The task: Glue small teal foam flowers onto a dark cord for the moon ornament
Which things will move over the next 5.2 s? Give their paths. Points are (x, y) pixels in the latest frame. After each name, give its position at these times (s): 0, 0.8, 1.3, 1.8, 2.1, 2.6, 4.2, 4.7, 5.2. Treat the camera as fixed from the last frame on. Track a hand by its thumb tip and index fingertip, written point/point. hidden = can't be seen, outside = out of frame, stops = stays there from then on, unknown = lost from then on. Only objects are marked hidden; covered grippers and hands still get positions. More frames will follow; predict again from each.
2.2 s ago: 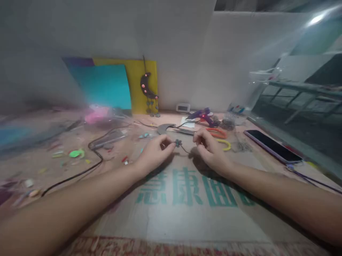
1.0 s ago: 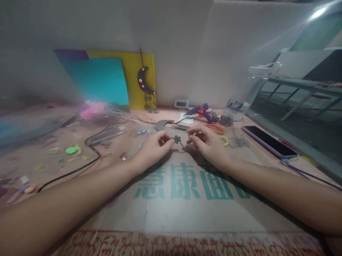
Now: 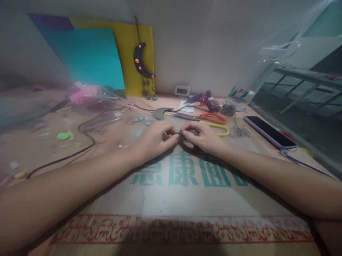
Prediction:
small teal and dark foam flower: (181, 134) (178, 134) (178, 133) (176, 127) (176, 127) (178, 127) (176, 125) (175, 124) (171, 117)
scissors with red and yellow handles: (200, 119) (200, 119) (200, 119) (200, 119) (200, 119) (200, 119) hidden (217, 110) (220, 107)
long thin dark cord: (182, 141) (180, 140) (178, 140) (183, 136) (182, 135) (183, 136) (218, 146) (215, 145) (214, 140)
left hand: (176, 136)/(174, 137) (174, 132)/(173, 135) (175, 135)/(173, 137) (173, 128)/(171, 132) (173, 128)/(171, 132) (175, 127)/(173, 131) (174, 126)/(171, 130) (172, 125)/(170, 128) (166, 118)/(165, 122)
right hand: (182, 132)/(182, 135) (181, 132)/(179, 130) (181, 133)/(182, 135) (191, 124)/(188, 120) (191, 124)/(185, 120) (186, 126)/(181, 124) unknown

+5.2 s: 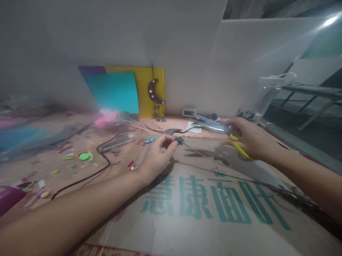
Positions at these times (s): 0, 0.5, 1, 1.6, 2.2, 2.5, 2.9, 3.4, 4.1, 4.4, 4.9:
small teal and dark foam flower: (180, 140) (177, 138) (183, 144) (183, 145) (182, 145) (183, 146) (184, 150) stops
scissors with red and yellow handles: (227, 131) (224, 137) (223, 142) (223, 142) (225, 141) stops
long thin dark cord: (224, 165) (225, 169) (227, 177) (225, 179) (225, 176) (225, 175) (226, 177) stops
left hand: (176, 142)/(174, 145) (175, 140)/(174, 143) (180, 145)/(178, 149) (181, 147)/(179, 148) (180, 145)/(178, 149) (180, 147)/(179, 150) (181, 150)/(180, 154) stops
right hand: (220, 139)/(224, 127) (223, 144)/(224, 131) (218, 146)/(222, 134) (215, 149)/(221, 133) (219, 145)/(220, 130) (223, 141)/(219, 129) (228, 137)/(222, 131) (228, 138)/(225, 134) (230, 137)/(226, 134) (230, 137)/(226, 133) (228, 139)/(223, 133)

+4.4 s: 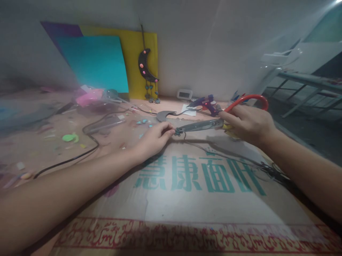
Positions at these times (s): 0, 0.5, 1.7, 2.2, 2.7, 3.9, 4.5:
scissors with red and yellow handles: (221, 123) (221, 123) (219, 125) (219, 125) (219, 126) hidden (209, 126)
long thin dark cord: (219, 156) (220, 156) (220, 157) (220, 156) (220, 157) (187, 145) (187, 145)
right hand: (225, 119)/(221, 115) (223, 121)/(219, 115) (218, 126)/(219, 117) stops

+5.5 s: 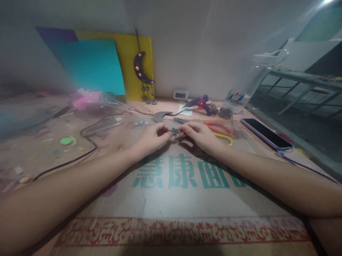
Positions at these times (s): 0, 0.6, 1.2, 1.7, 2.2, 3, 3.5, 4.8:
small teal and dark foam flower: (175, 132) (183, 121) (174, 134) stops
left hand: (173, 133)/(171, 135) (169, 124)/(166, 135) (164, 119)/(162, 131) (174, 128)/(166, 135) (142, 91)/(140, 93) (151, 100)/(149, 100) (143, 102)/(143, 102) (147, 83)/(143, 80)
right hand: (180, 128)/(179, 133) (187, 119)/(187, 125) (183, 127)/(179, 126) (183, 129)/(181, 129) (181, 131)/(180, 130) (181, 133)/(178, 132) stops

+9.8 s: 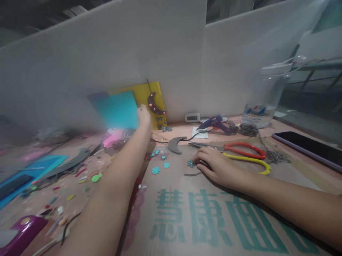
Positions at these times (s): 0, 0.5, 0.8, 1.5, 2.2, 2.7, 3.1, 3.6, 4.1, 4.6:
left hand: (145, 99)/(148, 106) (184, 151)/(181, 159) (184, 164)/(186, 164) stops
right hand: (198, 164)/(194, 164) (199, 161)/(194, 155) (202, 154)/(197, 154) (202, 156)/(198, 156) (201, 158)/(199, 157) (202, 158)/(199, 157) (203, 159)/(200, 158) (202, 159)/(199, 160) stops

